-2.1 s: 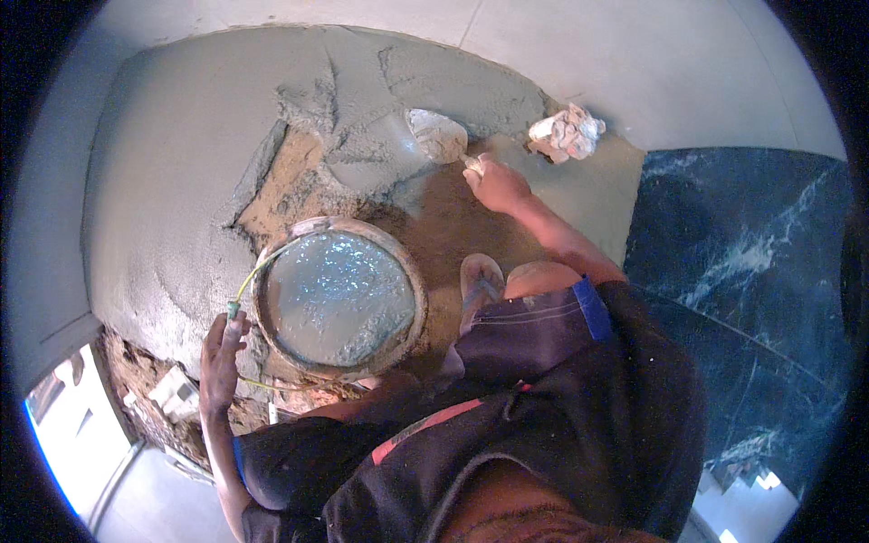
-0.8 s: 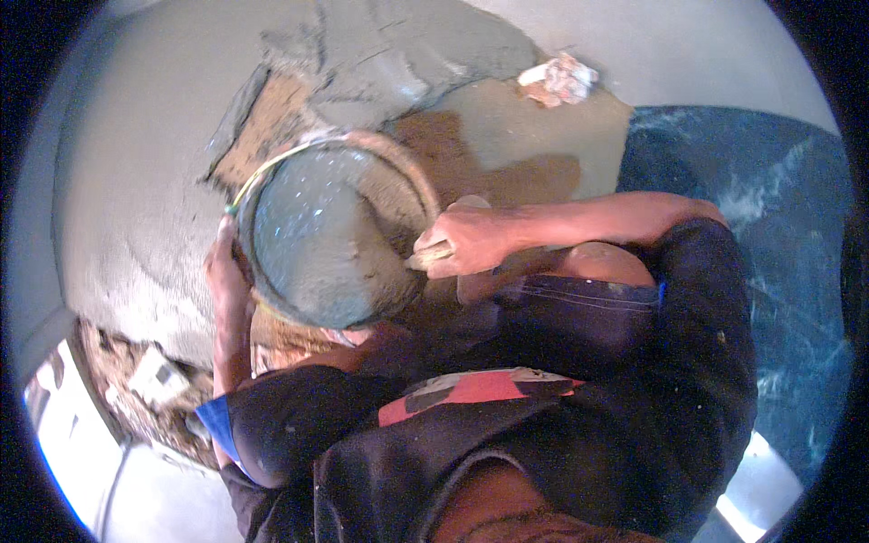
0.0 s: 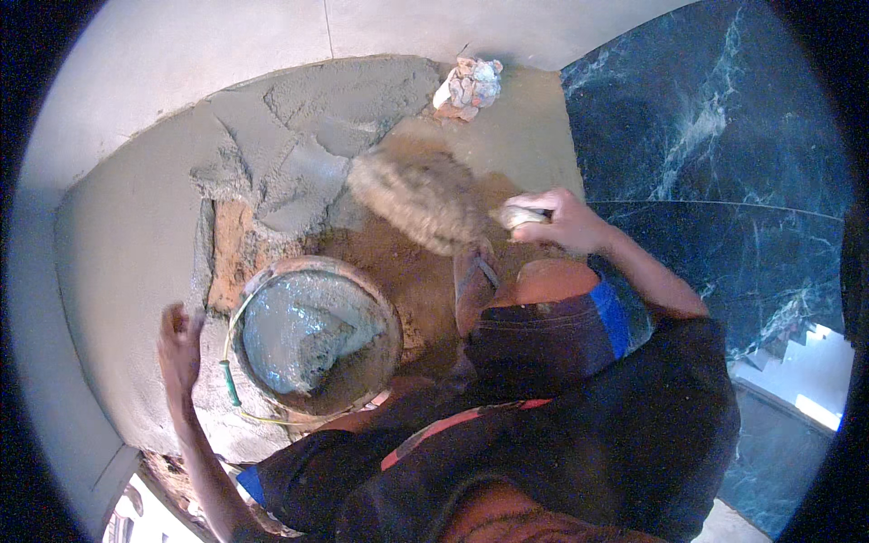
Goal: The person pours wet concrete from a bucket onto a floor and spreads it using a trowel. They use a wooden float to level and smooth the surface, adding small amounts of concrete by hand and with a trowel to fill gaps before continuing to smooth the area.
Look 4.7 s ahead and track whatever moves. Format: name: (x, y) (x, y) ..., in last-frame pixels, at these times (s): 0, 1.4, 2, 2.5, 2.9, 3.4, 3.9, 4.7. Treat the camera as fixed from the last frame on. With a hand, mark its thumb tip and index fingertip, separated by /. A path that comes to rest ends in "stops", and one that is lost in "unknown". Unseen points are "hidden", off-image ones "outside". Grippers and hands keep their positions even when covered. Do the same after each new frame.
metal trowel with wooden handle: (441, 206) (535, 117) (509, 70) (502, 97) (483, 79) (511, 88) (500, 99) (527, 98)
left hand: (200, 311)/(185, 306) (485, 94)/(483, 83) (477, 100)/(480, 80) (477, 96)/(480, 80) (477, 96)/(482, 78) (475, 102)/(482, 79) stops
right hand: (518, 235)/(510, 211) (555, 141)/(551, 140) (540, 105)/(542, 90) (526, 135)/(524, 127) (509, 106)/(512, 95) (536, 113)/(543, 104) (524, 128)/(522, 130) (540, 125)/(547, 125)

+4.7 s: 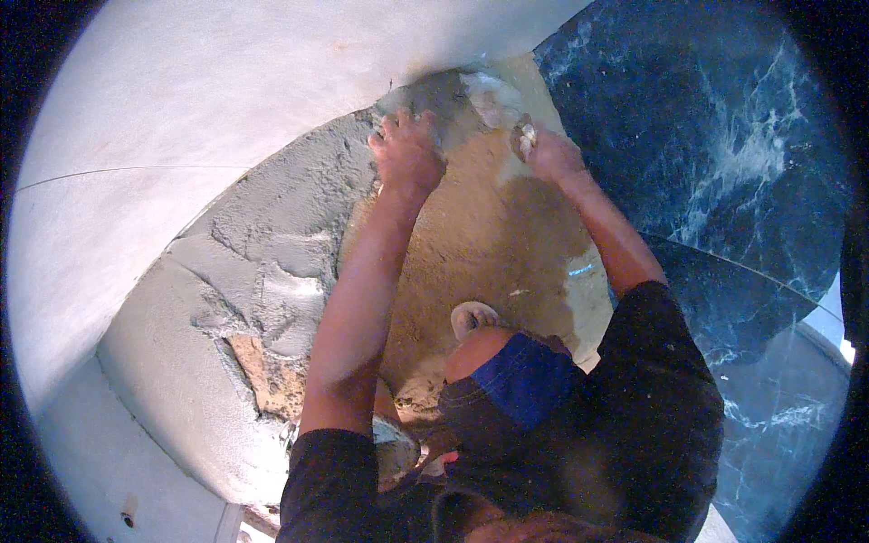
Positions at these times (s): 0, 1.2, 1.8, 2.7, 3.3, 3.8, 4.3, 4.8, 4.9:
metal trowel with wooden handle: (498, 106) (488, 106) (434, 111) (491, 99) (501, 103) (501, 107) (460, 130) (495, 119) (483, 119)
left hand: (433, 154)/(425, 116) (428, 146)/(424, 114) (430, 147)/(428, 118) (429, 149)/(424, 115) (445, 150)/(408, 106) (318, 245)/(297, 226) (281, 341)/(266, 325) (267, 424)/(254, 406) (267, 438)/(254, 419)
right hand: (523, 142)/(533, 133) (493, 145)/(499, 156) (488, 127)/(481, 103) (529, 127)/(538, 117) (522, 141)/(535, 138) (517, 143)/(527, 151) (461, 161)/(471, 168) (488, 163)/(493, 163) (476, 165)/(478, 165)

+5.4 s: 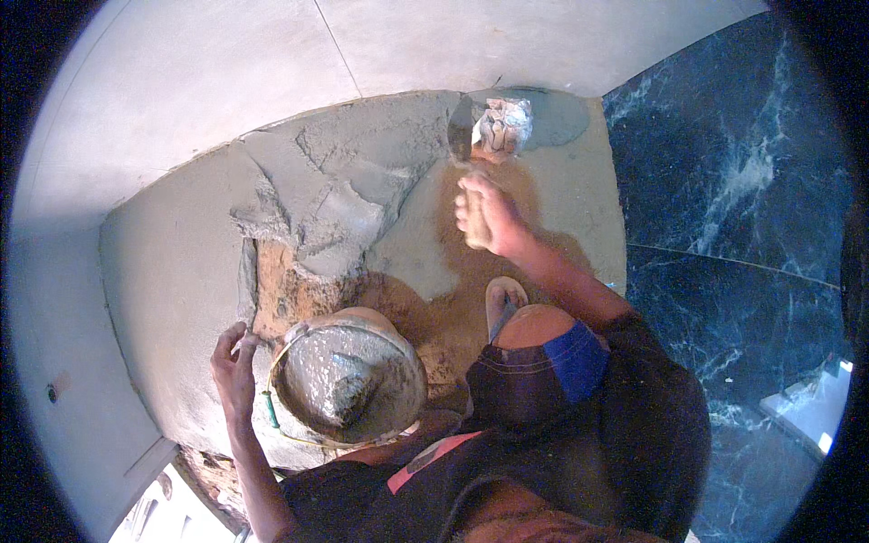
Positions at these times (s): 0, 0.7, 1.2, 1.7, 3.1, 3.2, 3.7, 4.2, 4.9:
metal trowel with wooden handle: (463, 144) (400, 147) (415, 108) (391, 144) (388, 363) (395, 370) (412, 360) (570, 217) (594, 162)
round concrete bucket with wire handle: (349, 379) (349, 379) (349, 379) (349, 379) (361, 367) (366, 361) (365, 362) (357, 366) (351, 371)
left hand: (252, 337)/(243, 326) (250, 348)/(243, 339) (244, 348)/(237, 338) (243, 343)/(237, 333) (288, 366)/(302, 371) (290, 361)/(302, 358) (277, 366)/(293, 361) (268, 372)/(284, 366) (265, 376)/(279, 373)
right hand: (465, 177)/(466, 186) (410, 118)/(411, 122) (442, 89)/(436, 93) (394, 120)/(395, 123) (427, 367)/(412, 347) (434, 377)/(418, 358) (486, 373)/(466, 348) (599, 273)/(591, 255) (600, 184)/(598, 190)

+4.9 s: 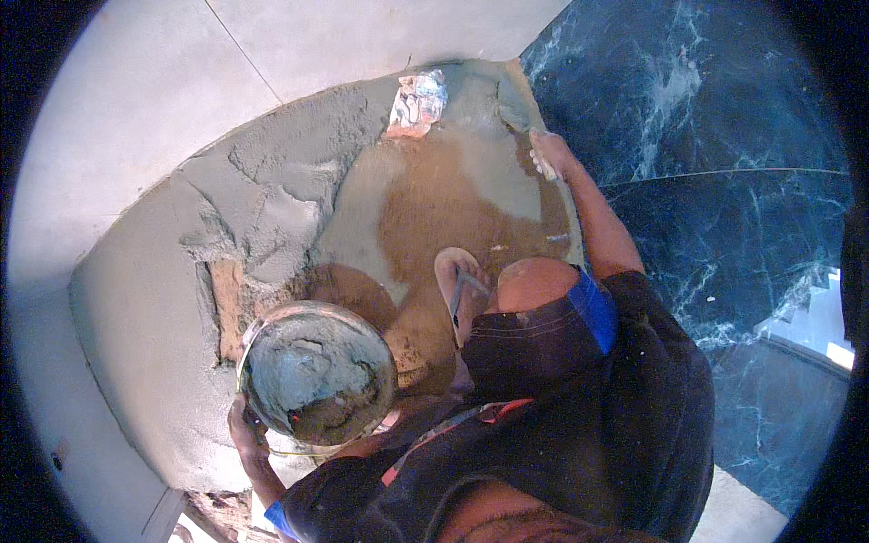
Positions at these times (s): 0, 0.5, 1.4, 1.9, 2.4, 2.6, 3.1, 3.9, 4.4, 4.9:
metal trowel with wooden handle: (516, 118) (479, 131) (509, 110) (513, 126) (498, 100) (496, 91) (513, 92) (471, 91) (476, 87) (507, 92)
right hand: (526, 138)/(526, 144) (498, 163)/(500, 163) (511, 141)/(520, 144) (505, 136)/(497, 147) (497, 101)/(491, 114) (494, 106)/(493, 119) (510, 121)/(514, 126) (476, 113)/(483, 126) (494, 105)/(506, 106) (504, 107)/(510, 124)

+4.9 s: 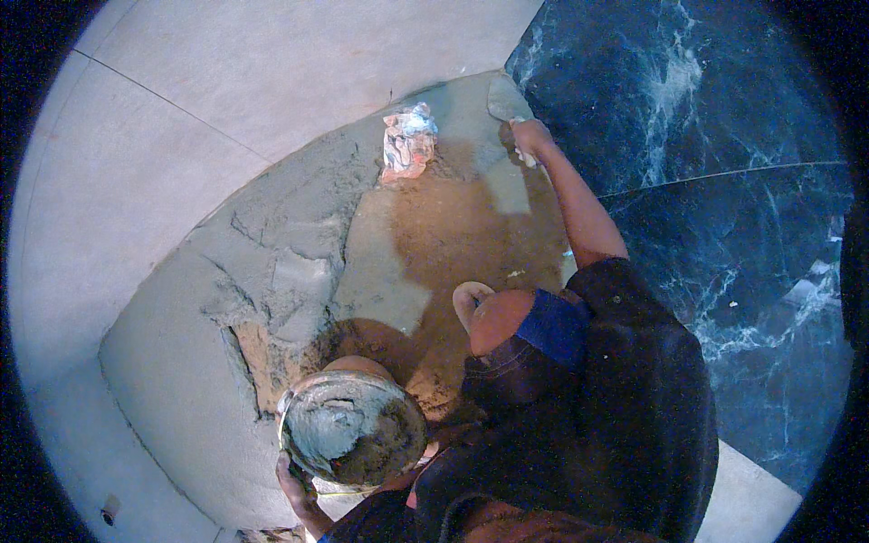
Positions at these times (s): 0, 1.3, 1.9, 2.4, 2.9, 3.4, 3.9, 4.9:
metal trowel with wooden handle: (506, 106) (417, 105) (465, 98) (472, 132) (479, 108) (505, 133) (501, 141) (479, 200)
right hand: (507, 122)/(515, 139) (456, 113)/(459, 99) (502, 113)/(510, 100) (490, 139)/(498, 146) (505, 129)/(516, 123) (511, 139)/(523, 155) (512, 149)/(520, 170) (484, 208)/(488, 223)

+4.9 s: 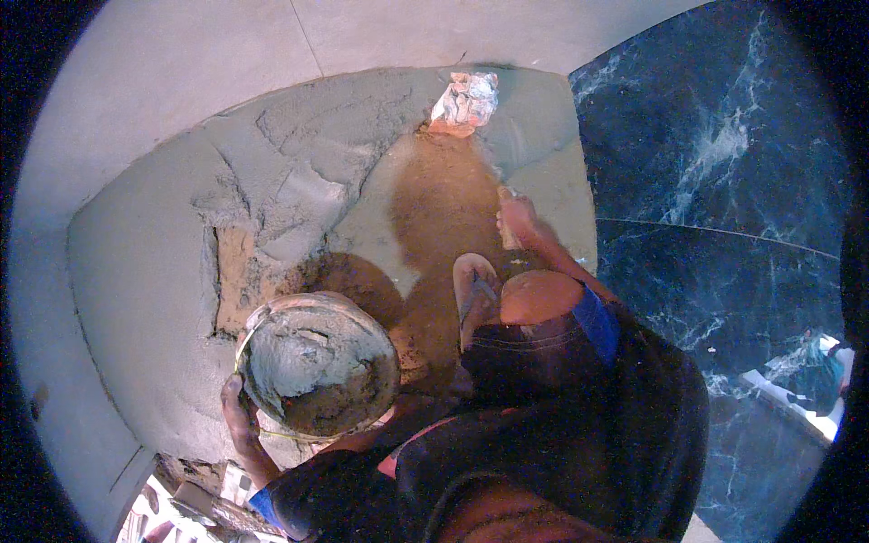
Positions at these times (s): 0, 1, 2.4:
metal trowel with wooden handle: (500, 183) (349, 303) (433, 182)
left hand: (232, 375)/(247, 366) (243, 372)/(257, 383) (239, 383)/(252, 388)
right hand: (503, 192)/(500, 208) (411, 302)/(399, 283) (478, 224)/(484, 199)

